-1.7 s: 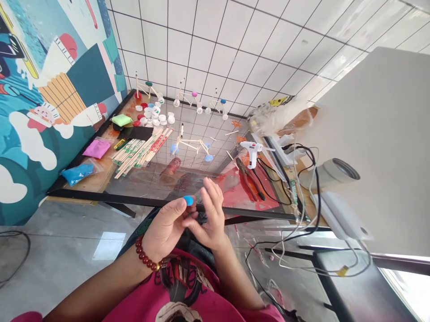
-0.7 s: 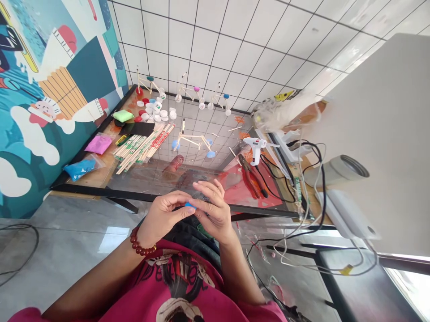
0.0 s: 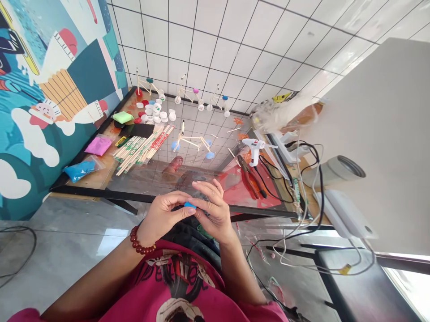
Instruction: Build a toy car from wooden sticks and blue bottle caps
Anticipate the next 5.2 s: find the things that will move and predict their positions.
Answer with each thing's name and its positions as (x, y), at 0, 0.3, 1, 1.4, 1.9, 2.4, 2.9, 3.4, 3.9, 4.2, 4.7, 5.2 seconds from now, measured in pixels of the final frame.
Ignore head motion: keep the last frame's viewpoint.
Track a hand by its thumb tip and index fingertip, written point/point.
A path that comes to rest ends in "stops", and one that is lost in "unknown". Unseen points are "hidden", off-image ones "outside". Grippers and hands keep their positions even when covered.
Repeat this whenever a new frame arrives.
blue clay piece: (190, 206) (199, 203) (196, 204) (197, 201) (189, 204) (189, 203) (194, 199) (195, 200) (193, 200) (188, 204) (186, 206) (187, 201)
left hand: (196, 210)/(197, 203) (189, 207)/(189, 202) (184, 209)/(196, 200) (191, 228)/(192, 195) (182, 204)/(186, 197) (187, 205)/(189, 197) (185, 210)/(188, 192) (189, 221)/(192, 194) (186, 211)/(188, 190) (191, 207)/(192, 202) (194, 208)/(195, 206) (191, 203)/(192, 201)
right hand: (193, 206)/(185, 200) (194, 210)/(195, 196) (193, 209)/(191, 197) (191, 206)/(194, 196) (187, 207)/(191, 193) (190, 206)/(191, 198) (192, 204)/(195, 194) (195, 203)/(195, 195) (192, 203)/(193, 196) (190, 206)/(187, 199) (189, 207)/(185, 203) (187, 206)/(188, 198)

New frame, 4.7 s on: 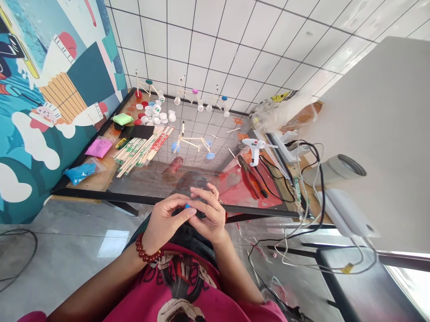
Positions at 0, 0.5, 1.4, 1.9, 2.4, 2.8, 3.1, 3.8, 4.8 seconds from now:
left hand: (196, 209)/(196, 207) (192, 204)/(194, 202) (189, 214)/(189, 207) (189, 212)/(192, 211) (187, 212)/(191, 206) (186, 210)/(191, 209) (185, 210)/(190, 210) (191, 209)/(191, 205) (193, 211)/(193, 197)
right hand: (190, 209)/(186, 204) (188, 207)/(189, 199) (191, 215)/(189, 200) (190, 213)/(189, 205) (187, 214)/(187, 204) (185, 217)/(185, 205) (185, 215)/(184, 205) (189, 206)/(187, 201) (192, 205)/(193, 197)

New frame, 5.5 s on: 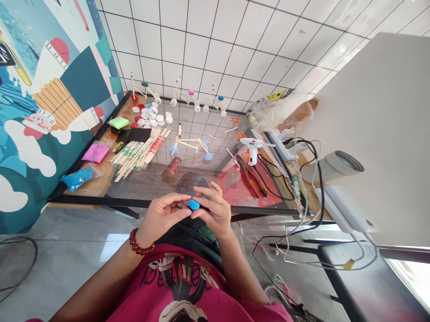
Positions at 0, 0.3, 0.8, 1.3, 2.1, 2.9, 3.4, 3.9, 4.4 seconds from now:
blue clay piece: (193, 205) (190, 205) (189, 206) (187, 208) (188, 205) (211, 140) (206, 129) (198, 155) (201, 157)
left hand: (191, 212)/(191, 199) (190, 209)/(189, 203) (189, 213)/(188, 202) (193, 212)/(192, 210) (194, 209)/(194, 206) (176, 143)/(170, 140) (170, 143)/(161, 130) (203, 160)/(201, 152) (200, 165)/(198, 156)
right hand: (190, 215)/(190, 201) (186, 211)/(188, 201) (186, 213)/(187, 201) (189, 209)/(186, 204) (191, 207)/(188, 202) (212, 144)/(210, 135) (205, 133)/(206, 129) (204, 160)/(199, 151) (205, 158)/(200, 151)

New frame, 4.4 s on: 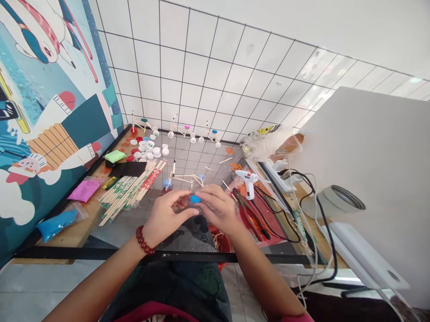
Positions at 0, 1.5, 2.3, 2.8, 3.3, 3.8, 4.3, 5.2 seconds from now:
blue clay piece: (195, 199) (213, 170) (207, 168) (217, 166) (217, 177) stops
left hand: (195, 209)/(192, 197) (183, 177)/(182, 172) (184, 178)/(183, 174) (182, 184)/(175, 165) (182, 182)/(178, 169) (187, 178)/(184, 178) (186, 177)/(185, 179) (185, 179)/(183, 173)
right hand: (200, 200)/(194, 194) (212, 169)/(213, 172) (205, 173)/(208, 166) (215, 170)/(219, 165) (202, 182)/(204, 172) (198, 180)/(197, 174) (199, 178)/(197, 177) (197, 186)/(201, 169)

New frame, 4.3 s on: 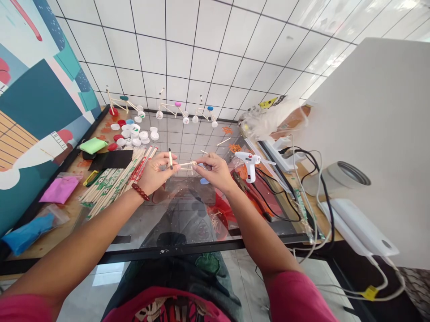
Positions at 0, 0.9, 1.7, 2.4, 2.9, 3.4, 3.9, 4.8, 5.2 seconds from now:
blue clay piece: (209, 165) (211, 164) (209, 161) (211, 158) (205, 158) (196, 160) (191, 164) stops
left hand: (179, 166)/(179, 168) (178, 168)/(175, 161) (174, 172)/(169, 152) (175, 173)/(171, 155) (168, 189)/(161, 175) (194, 181)/(190, 170) (196, 182)/(194, 170) (168, 172)/(152, 146) (182, 170)/(176, 160)
right hand: (194, 166)/(192, 164) (193, 174)/(196, 155) (203, 168)/(205, 158) (207, 163)/(207, 152) (204, 162)/(204, 155) (196, 164)/(195, 159) (192, 167)/(190, 162) (194, 181)/(203, 171) (194, 179)/(198, 175)

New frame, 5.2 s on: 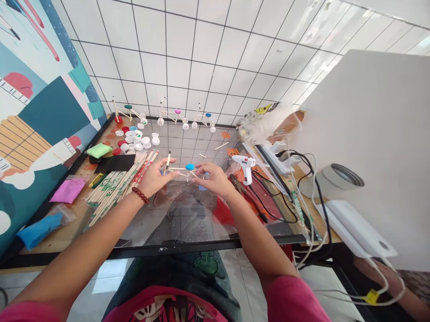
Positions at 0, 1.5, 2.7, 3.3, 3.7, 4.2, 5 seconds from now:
left hand: (181, 172)/(176, 163) (181, 167)/(178, 169) (181, 166)/(178, 169) (181, 167)/(178, 169) (180, 166)/(176, 168) (177, 178)/(172, 162) (174, 168)/(173, 172)
right hand: (192, 180)/(196, 177) (191, 167)/(185, 164) (191, 169)/(184, 165) (192, 170)/(184, 166) (191, 175)/(195, 164) (189, 175)/(190, 167) (188, 176)/(187, 169)

